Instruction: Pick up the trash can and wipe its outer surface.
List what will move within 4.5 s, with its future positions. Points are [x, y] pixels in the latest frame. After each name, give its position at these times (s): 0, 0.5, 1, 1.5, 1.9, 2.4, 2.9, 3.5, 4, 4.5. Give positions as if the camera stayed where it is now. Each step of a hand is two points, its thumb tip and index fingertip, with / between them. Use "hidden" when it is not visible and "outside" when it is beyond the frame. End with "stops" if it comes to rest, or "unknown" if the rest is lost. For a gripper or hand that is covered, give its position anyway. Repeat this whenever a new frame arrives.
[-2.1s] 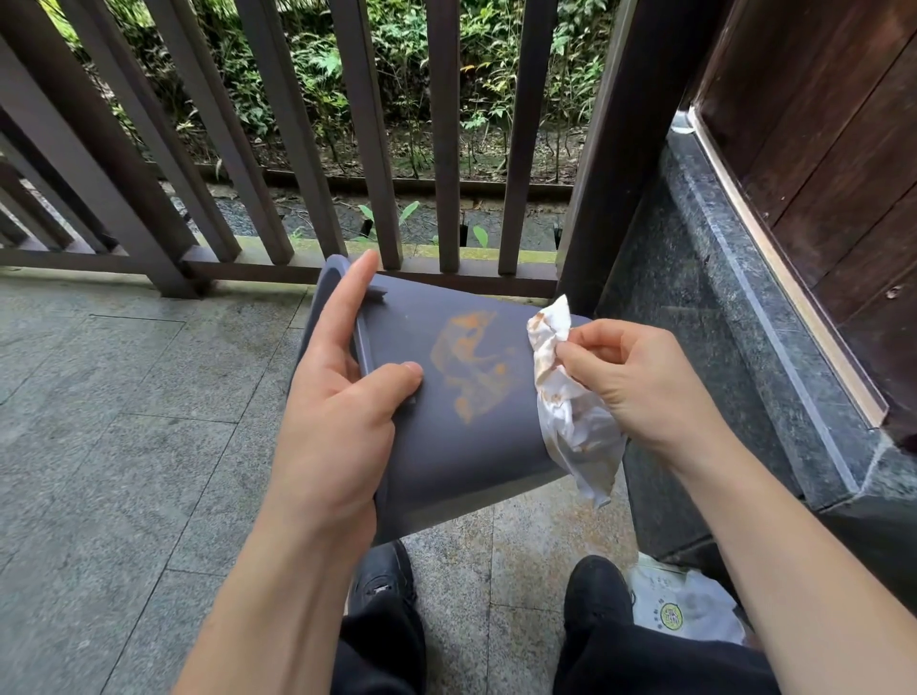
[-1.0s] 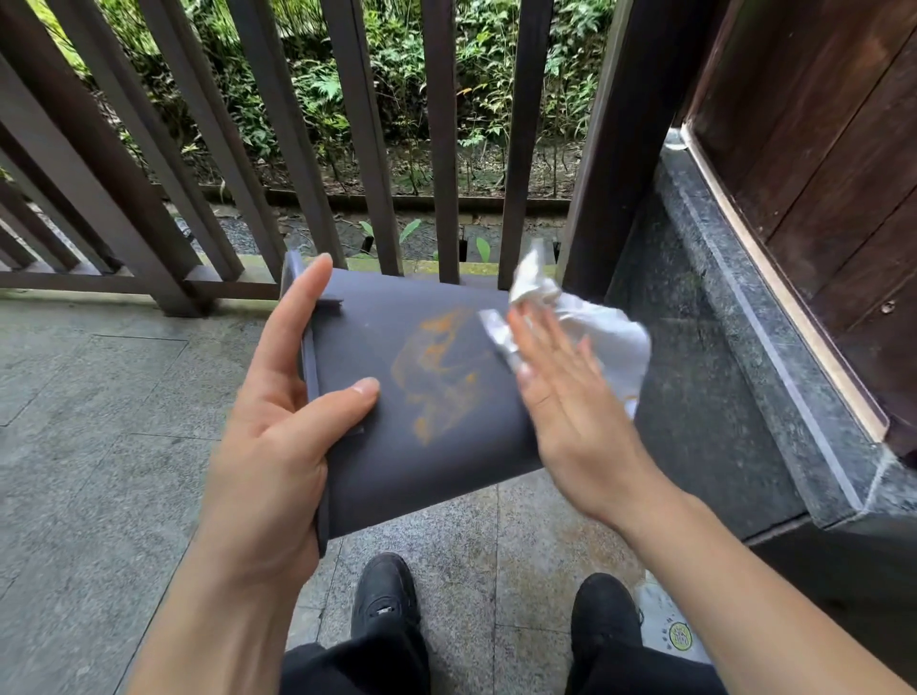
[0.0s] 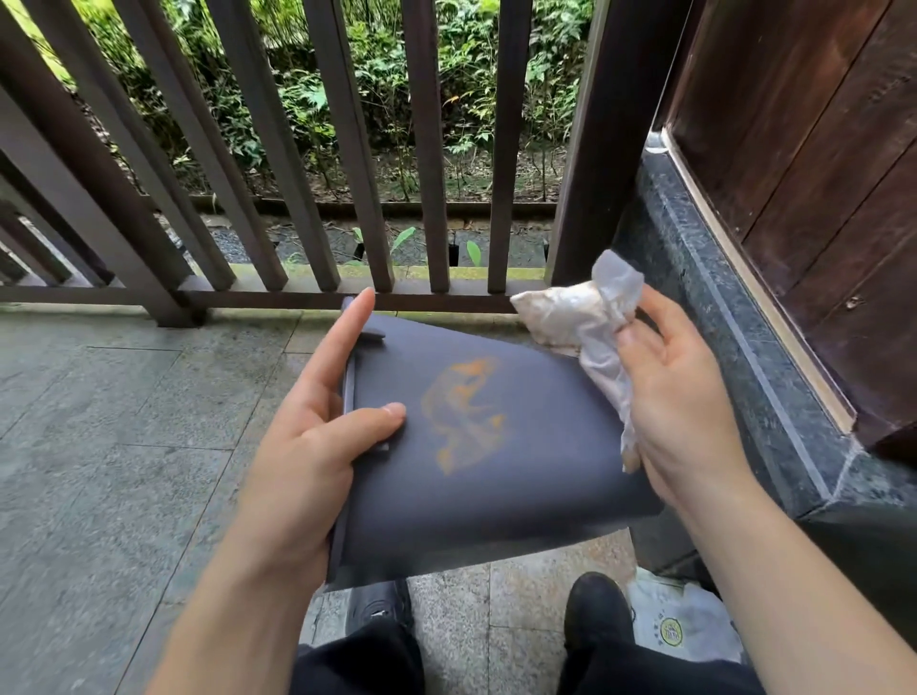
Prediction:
gray plastic trash can: [487, 444] [477, 438] [473, 423] [461, 437] [461, 445] [505, 459] [526, 509] [552, 509] [557, 514] [562, 509]
stained white wet wipe: [595, 327] [536, 373] [493, 365] [521, 350] [469, 340] [569, 370] [511, 385] [534, 401] [541, 408] [546, 396]
left hand: [407, 418]/[377, 293] [396, 404]/[370, 284] [411, 410]/[386, 288] [410, 414]/[373, 288] [454, 423]/[426, 301] [422, 437]/[422, 307] [475, 469]/[499, 334] [546, 495]/[502, 329] [555, 508]/[530, 341] [540, 499]/[531, 344]
right hand: [621, 326]/[618, 283] [551, 365]/[561, 312] [507, 365]/[502, 313] [532, 359]/[541, 327] [489, 363]/[501, 310] [594, 365]/[596, 392] [497, 378]/[486, 344] [492, 426]/[494, 347] [491, 420]/[474, 371] [487, 408]/[484, 352]

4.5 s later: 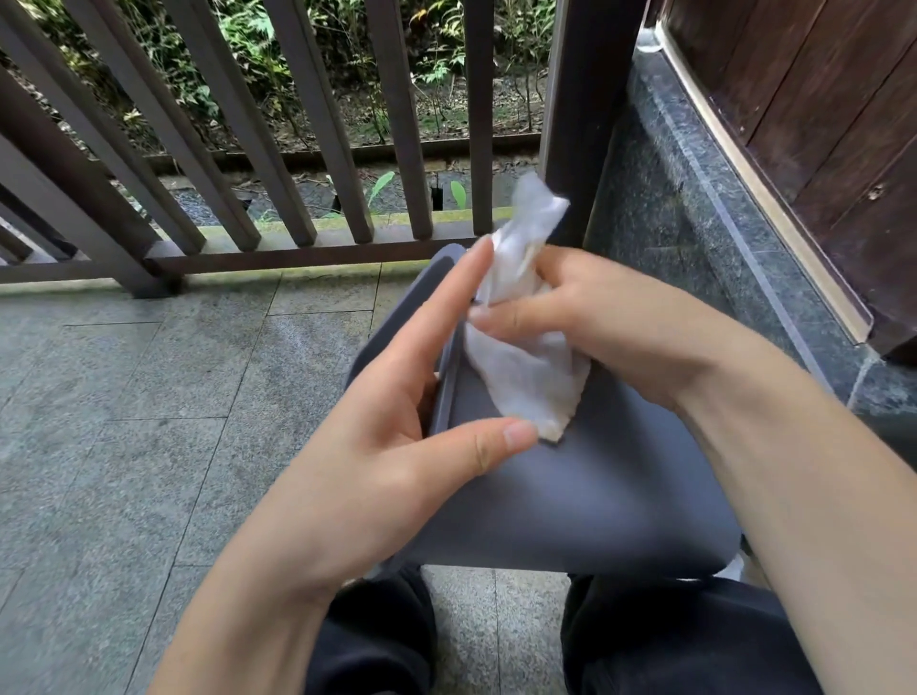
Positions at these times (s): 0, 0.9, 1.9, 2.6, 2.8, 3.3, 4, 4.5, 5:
gray plastic trash can: [545, 444] [575, 359] [459, 413] [344, 459] [352, 449] [403, 455] [406, 441] [382, 358] [371, 375]
stained white wet wipe: [526, 322] [440, 311] [433, 323] [439, 322] [425, 312] [440, 313] [403, 406] [627, 290] [454, 336]
left hand: [520, 436]/[500, 258] [403, 323]/[342, 201] [387, 257]/[376, 276] [377, 339]/[332, 271] [384, 342]/[335, 271] [369, 270]/[394, 298] [346, 366]/[290, 299] [309, 324]/[260, 182] [240, 320]/[167, 210]
right hand: [457, 341]/[454, 279] [436, 358]/[373, 311] [402, 335]/[389, 368] [432, 322]/[439, 386] [412, 314]/[420, 358] [422, 351]/[403, 349] [360, 462]/[372, 450] [647, 237]/[606, 249] [407, 371]/[404, 371]

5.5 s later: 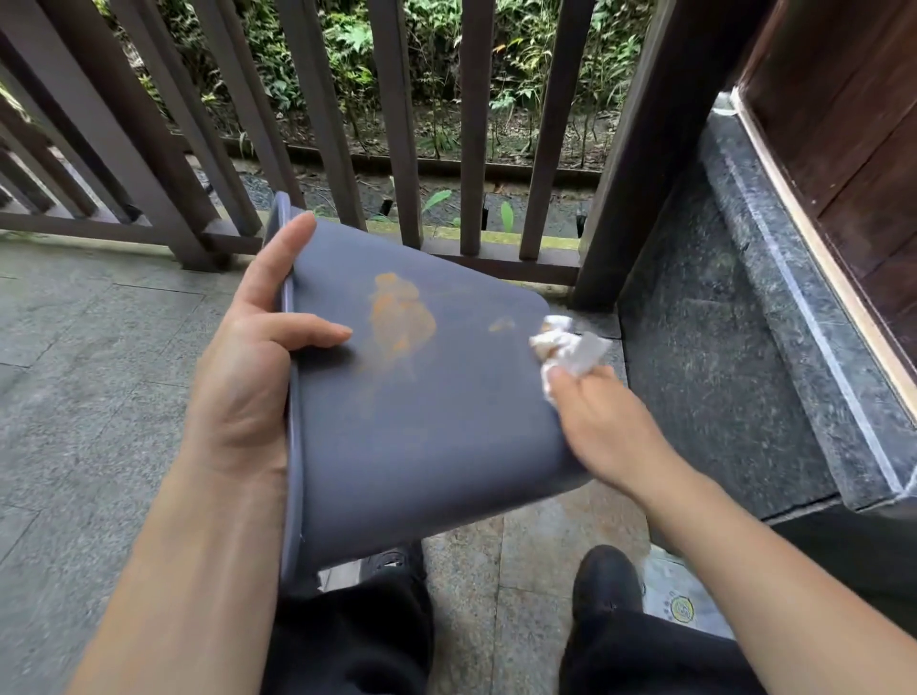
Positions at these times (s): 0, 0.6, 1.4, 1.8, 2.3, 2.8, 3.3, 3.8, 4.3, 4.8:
gray plastic trash can: [430, 394] [478, 397] [493, 418] [498, 419] [501, 409] [489, 416] [456, 388] [477, 394] [499, 405] [489, 406]
stained white wet wipe: [570, 353] [612, 315] [498, 326] [551, 309] [449, 428] [575, 322] [572, 331] [635, 340] [644, 359] [582, 345]
left hand: [349, 336]/[323, 210] [394, 371]/[404, 217] [464, 330]/[453, 232] [457, 342]/[452, 234] [441, 340]/[437, 232] [472, 361]/[464, 240] [385, 360]/[371, 210] [387, 372]/[395, 220] [415, 385]/[428, 244] [417, 383]/[436, 248]
right hand: [551, 364]/[537, 388] [595, 330]/[572, 309] [460, 385]/[465, 294] [530, 337]/[510, 299] [409, 511]/[420, 373] [538, 338]/[526, 332] [564, 363]/[553, 350] [693, 278]/[631, 265] [673, 274]/[647, 300] [569, 332]/[566, 314]

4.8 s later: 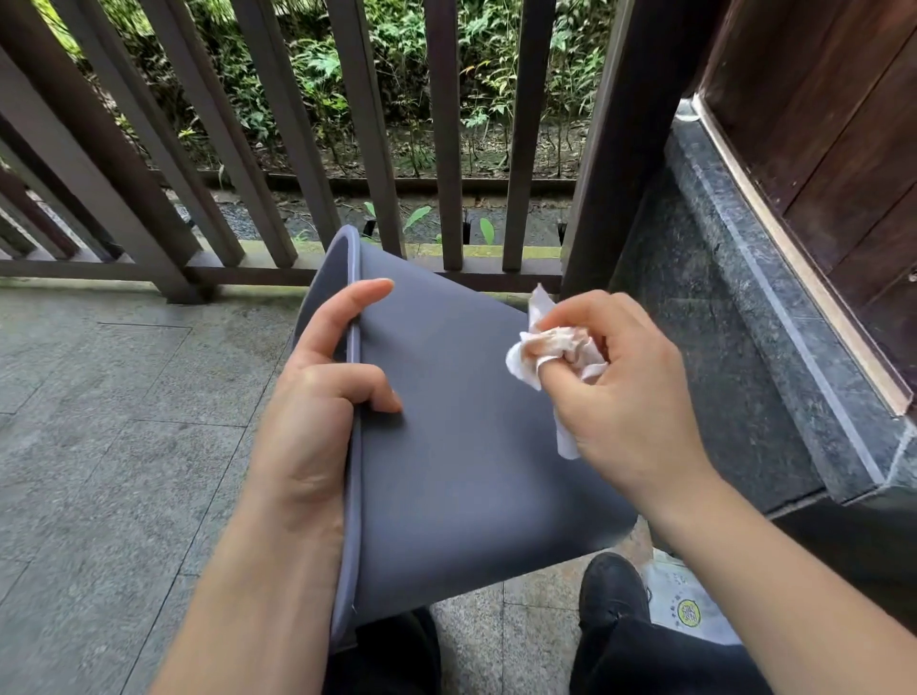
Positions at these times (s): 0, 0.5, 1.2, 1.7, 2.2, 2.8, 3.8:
gray plastic trash can: [466, 430] [453, 426] [459, 425] [522, 433] [523, 428] [512, 437] [444, 411]
stained white wet wipe: [556, 361] [482, 371] [590, 346] [609, 318] [614, 348] [556, 306] [525, 413]
left hand: [392, 412]/[403, 277] [384, 402]/[396, 283] [402, 423]/[411, 273] [469, 363]/[463, 264] [440, 325]/[419, 245] [528, 400]/[505, 262] [415, 330]/[356, 243]
right hand: [543, 348]/[538, 331] [447, 416]/[439, 328] [533, 328]/[535, 297] [560, 311]/[548, 265] [547, 364]/[542, 312] [554, 284]/[521, 260] [483, 430]/[464, 355]

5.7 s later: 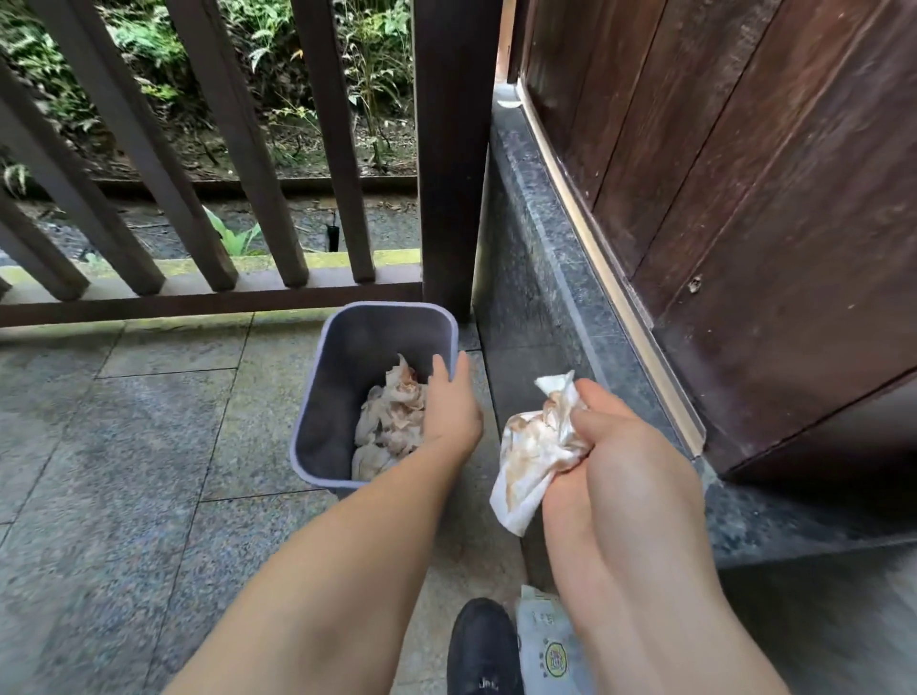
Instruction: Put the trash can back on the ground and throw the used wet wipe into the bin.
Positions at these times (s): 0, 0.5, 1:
stained white wet wipe: hidden [529, 427] [479, 422]
left hand: [457, 402]/[457, 353] [477, 453]/[477, 399] [415, 460]/[417, 424]

